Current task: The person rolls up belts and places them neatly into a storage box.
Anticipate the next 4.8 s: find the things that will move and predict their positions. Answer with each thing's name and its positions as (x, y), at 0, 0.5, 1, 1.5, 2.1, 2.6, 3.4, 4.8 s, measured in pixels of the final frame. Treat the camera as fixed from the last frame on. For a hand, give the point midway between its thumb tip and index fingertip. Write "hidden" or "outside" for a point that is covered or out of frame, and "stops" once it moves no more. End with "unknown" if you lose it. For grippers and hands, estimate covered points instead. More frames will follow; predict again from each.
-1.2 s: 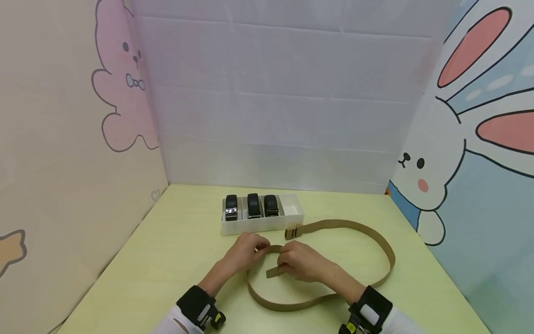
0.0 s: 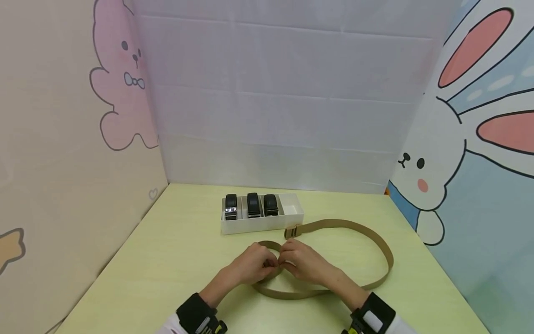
tan fabric belt: (317, 293) (293, 298) (305, 275) (320, 264) (320, 272) (326, 282) (330, 225) (317, 231)
left hand: (276, 271) (275, 277) (277, 284) (273, 284) (274, 289) (271, 288) (274, 288) (270, 274)
right hand: (281, 265) (297, 303) (314, 271) (334, 258) (322, 248) (309, 234) (271, 238) (280, 271)

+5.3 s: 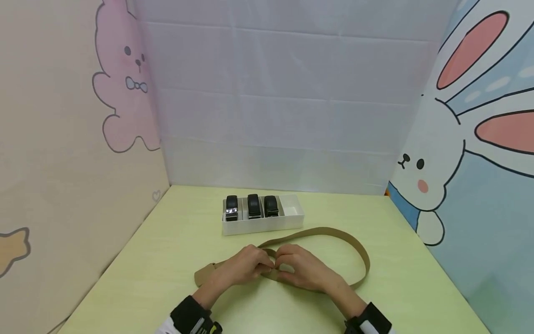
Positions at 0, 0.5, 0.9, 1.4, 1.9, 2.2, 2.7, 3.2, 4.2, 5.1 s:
tan fabric belt: (315, 231) (312, 230) (305, 231) (299, 229) (297, 228) (298, 226) (297, 226) (302, 225) (304, 225) (297, 273)
left hand: (271, 271) (268, 262) (241, 262) (244, 254) (247, 270) (250, 279) (276, 289) (282, 267) (276, 267) (277, 268)
right hand: (275, 274) (277, 272) (280, 271) (279, 270) (283, 268) (285, 267) (285, 266) (285, 267) (281, 288) (335, 266)

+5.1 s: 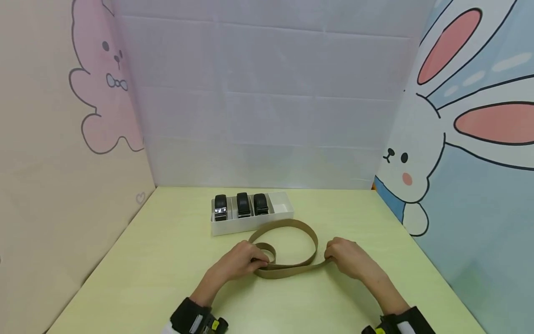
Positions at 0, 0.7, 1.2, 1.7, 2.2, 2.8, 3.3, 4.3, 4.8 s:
tan fabric belt: (289, 270) (290, 270) (290, 278) (290, 278) (291, 276) (288, 276) (278, 259) (289, 248) (285, 256)
left hand: (268, 265) (270, 269) (277, 278) (278, 279) (277, 276) (274, 277) stops
right hand: (326, 260) (341, 258) (318, 243) (318, 249) (318, 243) (308, 246) (282, 284) (286, 283) (303, 273)

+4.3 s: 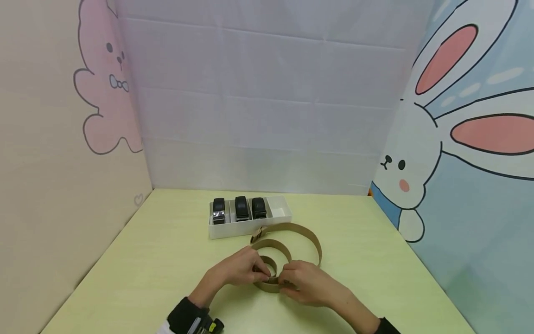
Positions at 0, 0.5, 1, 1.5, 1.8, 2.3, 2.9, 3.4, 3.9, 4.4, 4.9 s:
tan fabric belt: (286, 252) (282, 260) (283, 255) (290, 279) (294, 277) (294, 279) (297, 281) (289, 287) (271, 261) stops
left hand: (269, 280) (268, 280) (268, 280) (266, 279) (266, 278) (267, 283) (268, 284) (269, 284) (268, 283) (269, 283) (243, 256)
right hand: (282, 287) (300, 277) (282, 283) (310, 272) (323, 269) (323, 268) (334, 236) (318, 240) (273, 284) (271, 284) (277, 281)

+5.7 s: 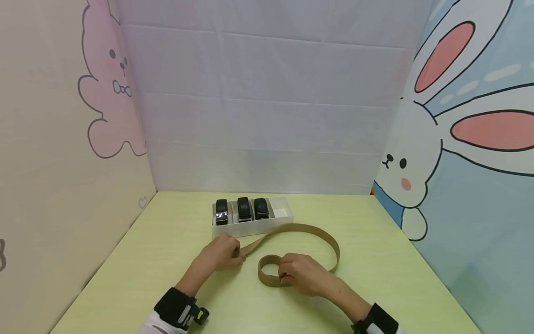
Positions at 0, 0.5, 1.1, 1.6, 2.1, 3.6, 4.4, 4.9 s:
tan fabric belt: (274, 259) (274, 258) (277, 255) (276, 252) (274, 249) (273, 263) (278, 274) (278, 278)
left hand: (238, 258) (245, 258) (248, 273) (260, 288) (281, 286) (267, 275) (265, 276) (268, 282)
right hand: (280, 281) (281, 279) (283, 276) (283, 271) (279, 266) (290, 278) (308, 266) (305, 257)

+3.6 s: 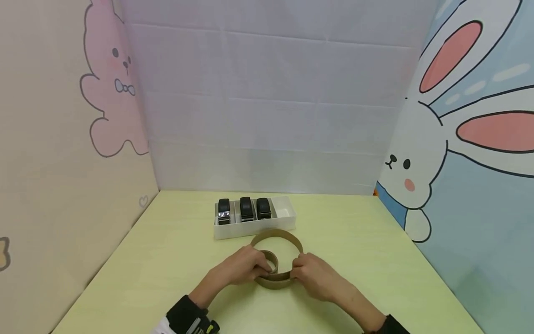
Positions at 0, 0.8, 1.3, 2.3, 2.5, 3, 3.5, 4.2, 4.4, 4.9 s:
tan fabric belt: (275, 263) (280, 275) (280, 279) (275, 265) stops
left hand: (269, 275) (267, 277) (270, 282) stops
right hand: (292, 279) (310, 267) (307, 257) (277, 291) (280, 288) (293, 277) (300, 266) (292, 278) (298, 274) (306, 271)

